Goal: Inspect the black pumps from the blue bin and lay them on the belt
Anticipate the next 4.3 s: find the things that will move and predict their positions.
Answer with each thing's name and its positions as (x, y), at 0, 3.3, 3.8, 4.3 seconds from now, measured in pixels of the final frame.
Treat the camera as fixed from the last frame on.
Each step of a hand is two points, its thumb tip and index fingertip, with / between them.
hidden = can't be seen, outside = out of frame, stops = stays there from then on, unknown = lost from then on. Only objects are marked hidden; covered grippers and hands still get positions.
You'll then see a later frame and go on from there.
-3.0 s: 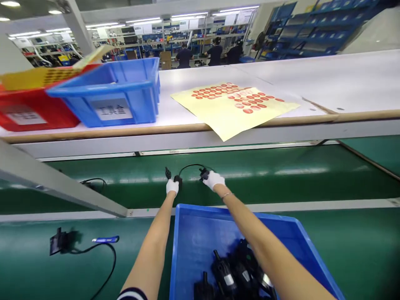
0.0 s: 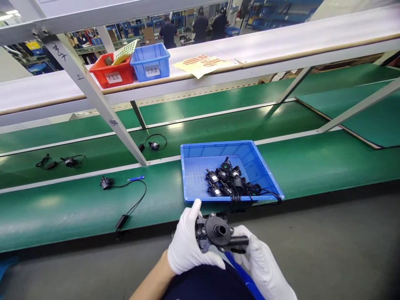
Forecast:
black pump with cable and adapter: (216, 232) (206, 124) (197, 131) (197, 131)
black pump with cable and adapter: (212, 178) (212, 178) (213, 178) (215, 163)
right hand: (242, 235)/(225, 243) (204, 129)/(207, 128) (208, 165)/(210, 164) (223, 148)/(221, 151)

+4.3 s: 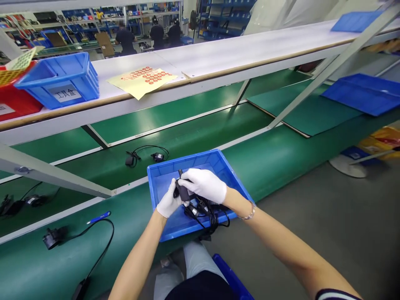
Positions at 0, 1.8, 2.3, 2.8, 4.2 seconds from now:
black pump with cable and adapter: (185, 189) outside outside outside outside
left hand: (175, 177)/(189, 185) outside outside outside outside
right hand: (186, 182)/(186, 183) outside outside outside outside

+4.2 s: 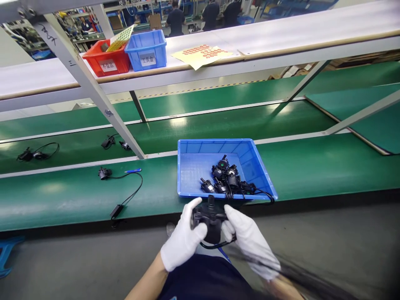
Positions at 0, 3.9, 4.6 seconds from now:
black pump with cable and adapter: (210, 222) (188, 131) (188, 131)
black pump with cable and adapter: hidden (278, 235) (340, 237)
left hand: (196, 216)/(199, 202) (266, 202)/(289, 224) (367, 290)/(299, 194)
right hand: (227, 206)/(235, 235) (344, 284)/(312, 273) outside/(354, 262)

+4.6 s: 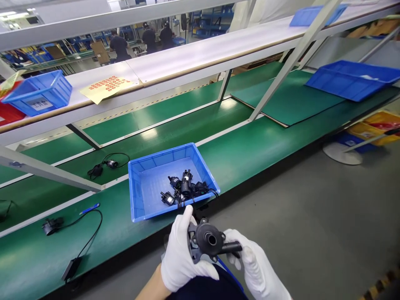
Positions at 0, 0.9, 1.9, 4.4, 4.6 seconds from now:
black pump with cable and adapter: (208, 241) (185, 239) (168, 239) (127, 107) (141, 111)
left hand: (216, 290)/(185, 207) (199, 286)/(177, 208) (183, 287)/(166, 207) unknown
right hand: (241, 248)/(225, 257) (221, 241)/(210, 255) (199, 228)/(203, 245) (157, 132)/(162, 127) (156, 139)/(159, 138)

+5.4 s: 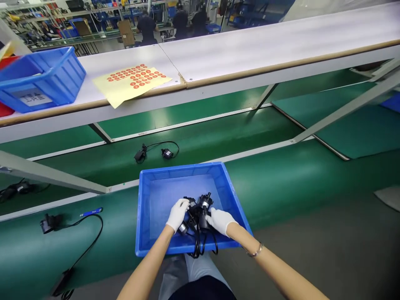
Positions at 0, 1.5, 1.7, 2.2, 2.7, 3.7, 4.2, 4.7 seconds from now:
black pump with cable and adapter: (204, 218) outside outside outside outside outside outside outside
left hand: (187, 202)/(190, 203) outside outside outside outside outside unknown

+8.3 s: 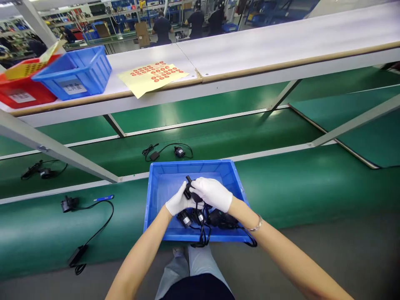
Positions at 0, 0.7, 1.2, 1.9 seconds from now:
black pump with cable and adapter: (194, 192) (162, 270) (173, 275) (149, 289)
left hand: (187, 180)/(199, 189) (143, 285)/(158, 286) (155, 299)/(174, 299) outside
right hand: (192, 189)/(194, 192) outside outside (216, 273)/(221, 286)

